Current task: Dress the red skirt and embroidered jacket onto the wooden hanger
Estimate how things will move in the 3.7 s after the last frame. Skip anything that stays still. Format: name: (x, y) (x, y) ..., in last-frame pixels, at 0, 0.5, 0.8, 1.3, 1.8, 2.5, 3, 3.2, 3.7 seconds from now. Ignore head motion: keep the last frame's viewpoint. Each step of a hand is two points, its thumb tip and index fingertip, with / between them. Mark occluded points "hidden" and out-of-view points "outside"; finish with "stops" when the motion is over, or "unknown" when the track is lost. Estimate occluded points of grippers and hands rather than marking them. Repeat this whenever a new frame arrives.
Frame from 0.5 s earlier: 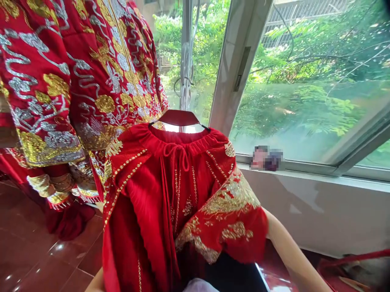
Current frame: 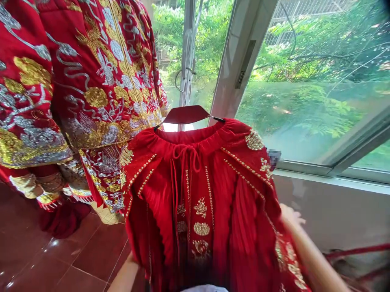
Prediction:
red pleated skirt: (198, 203) (198, 203) (186, 196) (182, 196) (192, 202) (188, 201) (191, 195) (189, 193) (192, 204)

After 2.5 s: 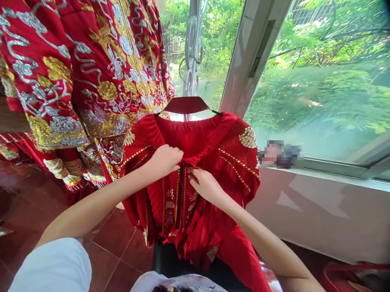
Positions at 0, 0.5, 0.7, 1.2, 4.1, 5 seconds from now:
red pleated skirt: (188, 187) (188, 180) (186, 179) (184, 184) (180, 196) (190, 197)
left hand: (179, 165)/(179, 159) (177, 168)/(175, 172) (176, 164)/(173, 167) (162, 132)/(150, 116) unknown
right hand: (191, 177)/(185, 177) (184, 172)/(183, 182) (183, 183)/(183, 194) (229, 153)/(240, 142) (237, 126)/(235, 140) unknown

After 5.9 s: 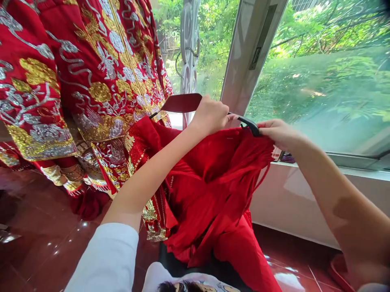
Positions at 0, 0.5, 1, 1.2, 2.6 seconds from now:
red pleated skirt: (201, 191) (204, 190) (208, 180) (210, 176) (194, 171)
left hand: (236, 114)/(220, 117) (233, 108)/(222, 101) (218, 100)/(209, 106) (217, 98)/(208, 104) (127, 55)/(127, 74)
right hand: (250, 132)/(247, 131) (254, 115)/(250, 118) unknown

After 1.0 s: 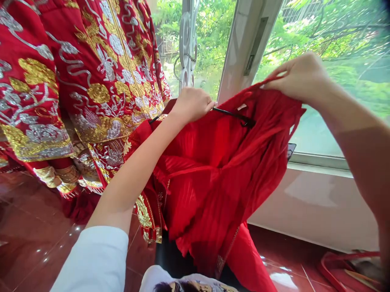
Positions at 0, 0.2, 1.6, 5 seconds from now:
red pleated skirt: (205, 181) (207, 177) (192, 172) (179, 180)
left hand: (214, 103)/(206, 109) (214, 102)/(205, 107) (128, 59)/(127, 77) (126, 116)/(131, 122)

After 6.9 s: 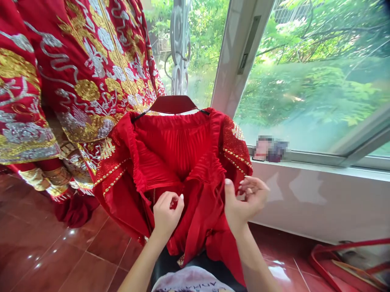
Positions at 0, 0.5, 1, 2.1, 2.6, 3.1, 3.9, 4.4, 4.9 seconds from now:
red pleated skirt: (178, 178) (180, 182) (190, 176) (179, 172) (185, 178) (183, 180) stops
left hand: (178, 194)/(179, 199) (205, 109)/(203, 108) (209, 107)/(204, 106) (197, 109)/(202, 108) (199, 109)/(201, 110) (207, 105)/(209, 101) (140, 116)/(133, 127) (144, 99)/(136, 112) (147, 113)/(144, 125)
right hand: (223, 178)/(239, 177) (226, 128)/(222, 119) (254, 81)/(244, 90) (231, 114)/(230, 112) (238, 113)/(247, 130) (245, 111)/(246, 128) (228, 103)/(230, 114) (218, 112)/(222, 121) (228, 115)/(224, 126)

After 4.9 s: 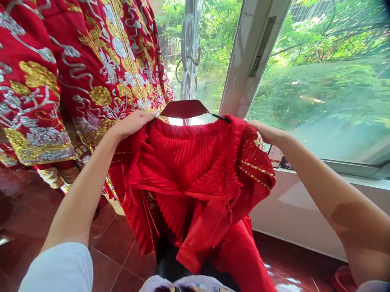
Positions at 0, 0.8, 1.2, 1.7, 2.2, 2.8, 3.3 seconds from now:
red pleated skirt: (188, 187) (190, 186) (187, 182) (185, 182) (185, 177) (188, 178) (185, 173)
left hand: (156, 119)/(153, 130) (146, 127)/(143, 133) (142, 182)/(140, 190) (175, 163)/(170, 175) (179, 174)/(176, 182) (184, 196)/(180, 197) (181, 215)/(183, 212)

